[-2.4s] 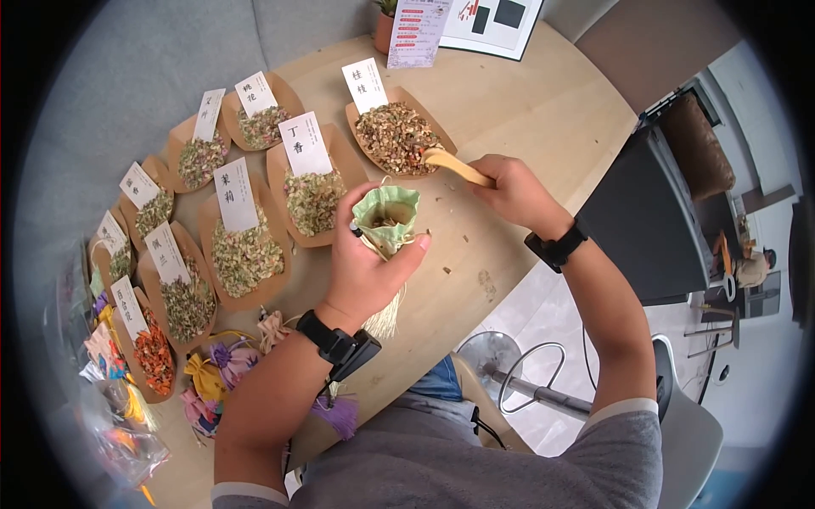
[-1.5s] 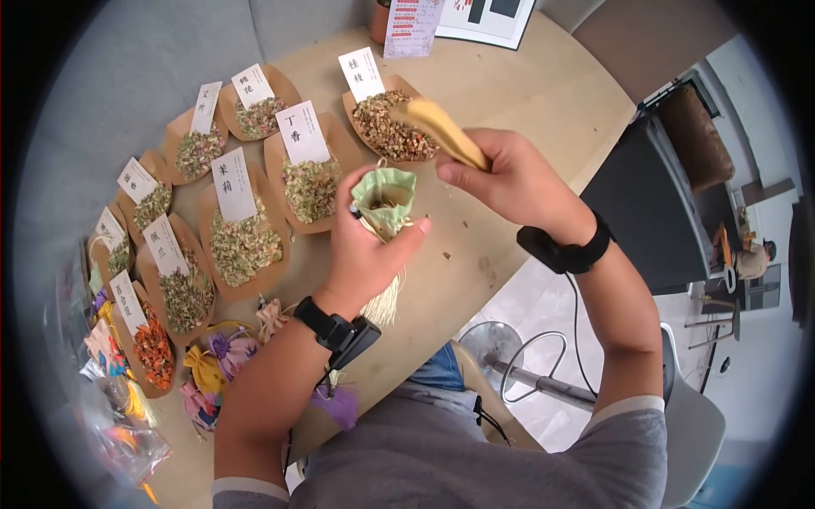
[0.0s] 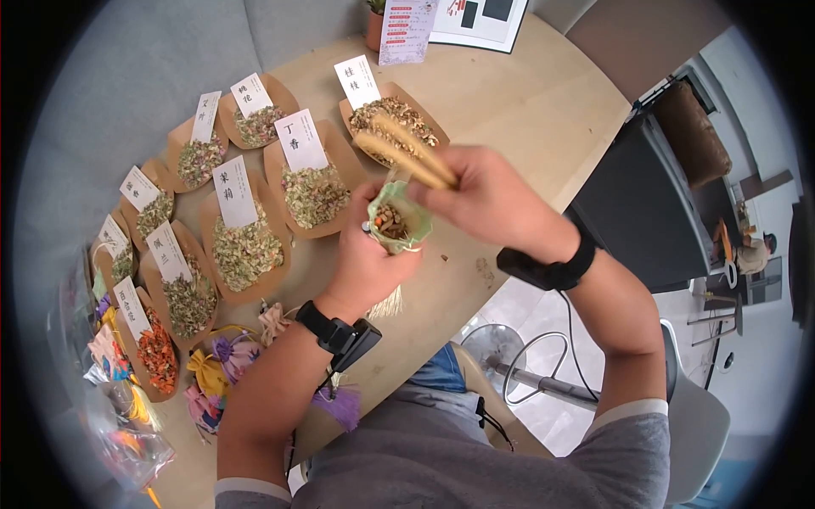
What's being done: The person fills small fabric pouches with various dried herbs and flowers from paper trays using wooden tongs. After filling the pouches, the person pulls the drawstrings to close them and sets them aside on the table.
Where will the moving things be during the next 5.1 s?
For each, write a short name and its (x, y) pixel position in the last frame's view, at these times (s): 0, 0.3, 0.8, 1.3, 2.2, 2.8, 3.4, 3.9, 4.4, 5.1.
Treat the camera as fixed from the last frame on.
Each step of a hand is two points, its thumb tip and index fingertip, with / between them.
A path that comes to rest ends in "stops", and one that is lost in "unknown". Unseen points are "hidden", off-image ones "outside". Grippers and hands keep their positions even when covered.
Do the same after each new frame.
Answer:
green fabric drawstring pouch: (396, 220) (385, 209) (382, 209) (391, 212) (391, 209) (377, 209) (370, 214) (369, 210) (385, 212) (412, 218)
wooden tongs: (413, 153) (486, 214) (487, 236) (468, 209) (481, 220) (473, 196) (443, 191) (439, 219) (466, 174) (429, 140)
left hand: (419, 238)/(389, 185) (412, 232)/(385, 193) (415, 233)/(388, 200) (416, 235)/(386, 192) (418, 233)/(386, 187) (413, 233)/(384, 193) (409, 234)/(379, 192) (405, 231)/(372, 189) (409, 234)/(374, 186) (421, 245)/(398, 189)
right hand: (414, 199)/(420, 194) (506, 224)/(509, 223) (508, 252)/(516, 251) (498, 237)/(499, 222) (502, 251)/(503, 237) (490, 210)/(489, 200) (478, 211)/(474, 192) (466, 234)/(467, 226) (495, 203)/(492, 189) (452, 152)/(459, 149)

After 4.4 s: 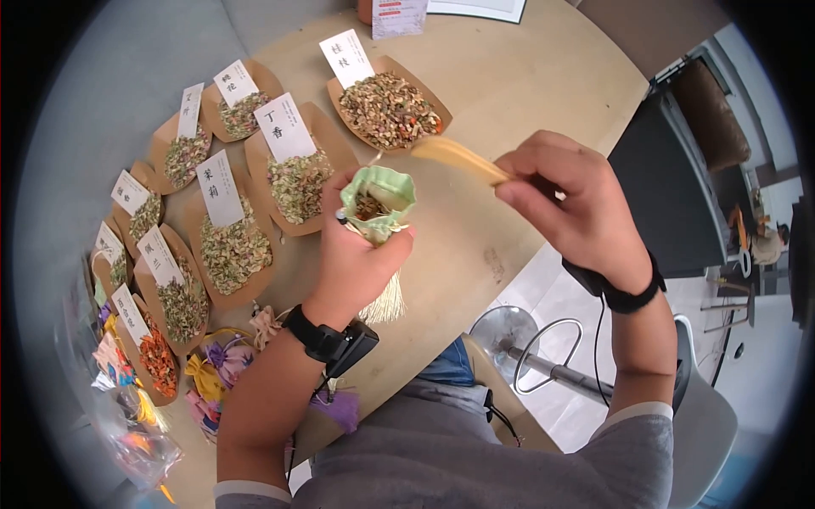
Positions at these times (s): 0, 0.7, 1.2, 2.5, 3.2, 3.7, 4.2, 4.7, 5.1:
green fabric drawstring pouch: (377, 204) (408, 210) (405, 205) (400, 203) stops
wooden tongs: (467, 160) (427, 119) (427, 113) (446, 162) (414, 115) (444, 135) (419, 121) (432, 122) (406, 102)
left hand: (406, 228)/(364, 174) (419, 241)/(391, 177) (417, 236)/(387, 177) (414, 231)/(383, 175) stops
right hand: (503, 195)/(499, 179) (455, 131)/(463, 127) (449, 122)/(454, 119) (488, 175)/(479, 158) (440, 123)/(441, 119) (480, 148)/(476, 132) (449, 124)/(450, 119) (469, 139)/(465, 125) (434, 112)/(431, 101)

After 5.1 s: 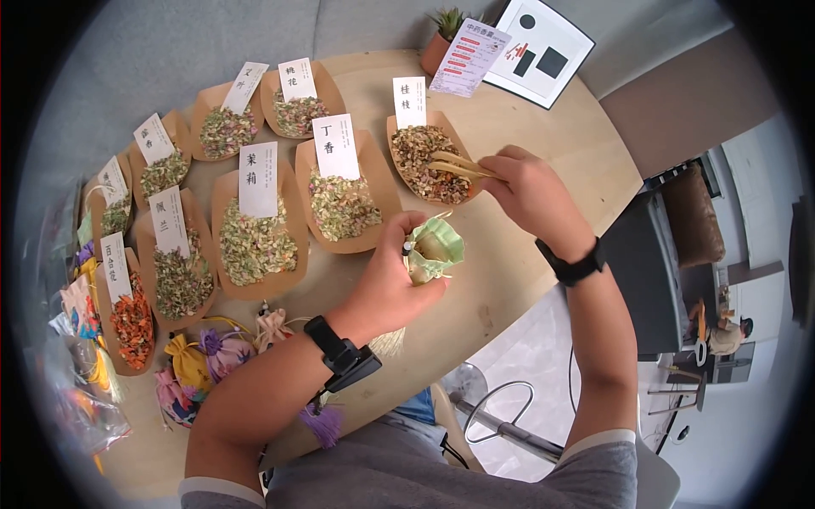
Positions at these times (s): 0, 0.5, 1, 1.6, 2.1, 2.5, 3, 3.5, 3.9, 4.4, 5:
green fabric drawstring pouch: (433, 249) (434, 251) (433, 251) (439, 260) (456, 310) (456, 312) (449, 288) (453, 301) (452, 296) (453, 306) (452, 310)
wooden tongs: (463, 167) (460, 167) (457, 185) (468, 150) (464, 226) (440, 216) (498, 272) (467, 244) (498, 246) (454, 235) (430, 221)
left hand: (440, 278)/(424, 220) (439, 279)/(426, 222) (440, 279)/(426, 222) (442, 288)/(434, 230) (451, 336)/(466, 288) (448, 339)/(466, 291) (453, 320)/(453, 265) (454, 336)/(462, 278) (453, 332)/(458, 276) (452, 341)/(460, 286) (450, 346)/(460, 291)
right hand: (484, 184)/(483, 173) (483, 173)/(489, 175) (481, 190)/(483, 189) (485, 168)/(483, 169) (483, 241)/(477, 227) (461, 241)/(462, 230) (526, 285)/(519, 268) (486, 264)/(485, 250) (519, 272)/(516, 259) (476, 256)/(474, 240) (462, 239)/(461, 234)

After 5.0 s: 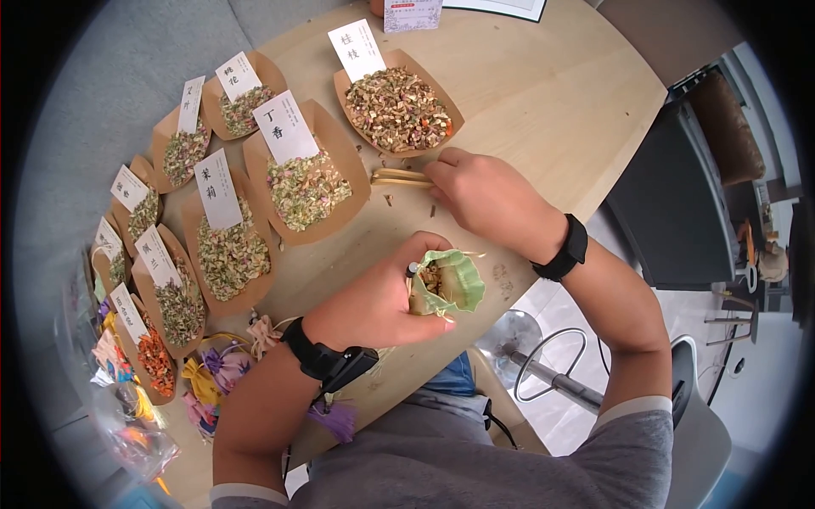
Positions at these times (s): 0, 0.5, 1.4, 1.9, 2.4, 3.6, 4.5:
green fabric drawstring pouch: (446, 284) (439, 272) (444, 282) (448, 293) (448, 303) (443, 279) (447, 289)
wooden tongs: (405, 178) (495, 251) (422, 202) (503, 228) (467, 205) (512, 250) (440, 193)
left hand: (449, 328)/(453, 257) (450, 319)/(448, 247) (451, 332)/(454, 255) (445, 331)/(454, 260) (444, 344)/(460, 279) (449, 327)/(450, 250) (448, 335)/(454, 260)
right hand: (449, 190)/(447, 184) (536, 253)/(524, 231) (458, 221)/(459, 210) (538, 253)/(527, 227) (504, 212)/(492, 195) (547, 261)/(539, 244) (478, 220)/(475, 205)

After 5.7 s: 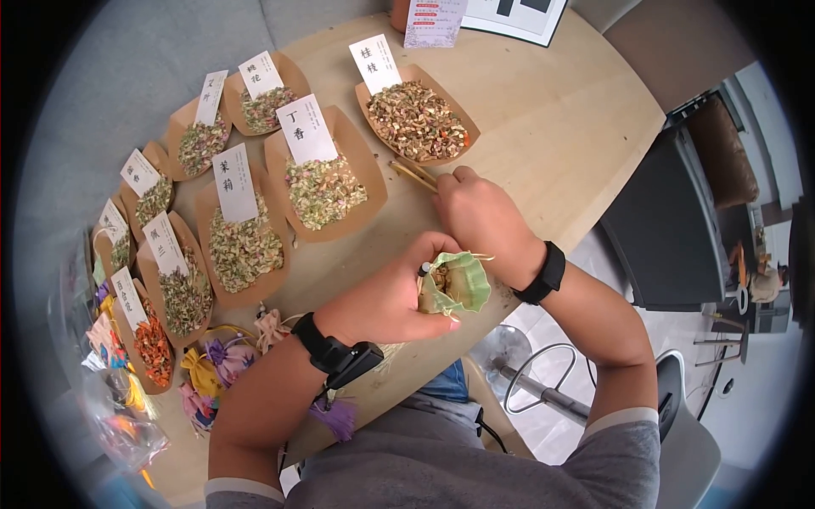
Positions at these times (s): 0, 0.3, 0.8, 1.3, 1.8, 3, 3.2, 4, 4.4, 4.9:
green fabric drawstring pouch: (453, 284) (450, 275) (437, 248) (439, 249) (427, 239) (428, 246) (427, 246) (420, 235) stops
wooden tongs: (416, 174) (438, 177) (462, 196) (415, 167) (434, 170) (404, 166) (408, 173) (475, 189) (453, 68) (447, 106)
paper tray of brown cinnamon twig pieces (桂枝): (416, 120) (416, 120) (416, 120) (416, 120) (416, 120) (416, 120) (416, 120) (416, 120) (416, 120) (410, 144)
left hand: (458, 326)/(462, 258) (455, 319)/(455, 246) (447, 283)/(429, 217) (450, 289)/(432, 220) (445, 278)/(424, 212) (448, 281)/(423, 220) (448, 281)/(423, 219) (444, 269)/(415, 212) unknown
right hand: (451, 205)/(452, 199) (472, 207)/(473, 198) (488, 221)/(491, 210) (434, 196)/(452, 197) (466, 205)/(469, 191) (436, 186)/(439, 178) (449, 192)/(446, 186) (511, 213)/(506, 198) (469, 87)/(476, 81) (459, 138)/(456, 122)

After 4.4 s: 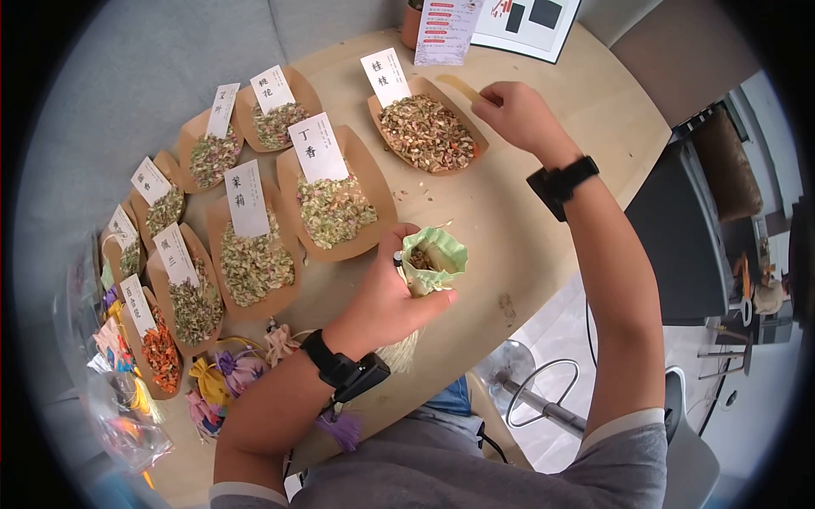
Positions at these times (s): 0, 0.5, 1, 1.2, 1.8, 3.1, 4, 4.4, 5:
wooden tongs: (463, 89) (457, 128) (454, 167) (439, 172) (467, 184) (460, 179) (438, 184) (441, 182) (484, 222)
paper tray of brown cinnamon twig pieces (桂枝): (425, 131) (420, 164) stops
right hand: (478, 109)/(486, 102) (468, 160)/(465, 143) (485, 181)/(479, 172) (471, 189)/(472, 185) (510, 206)/(497, 189) (490, 196)/(482, 183) (480, 195)/(476, 192) (482, 193)/(476, 188) (527, 237)/(515, 219)

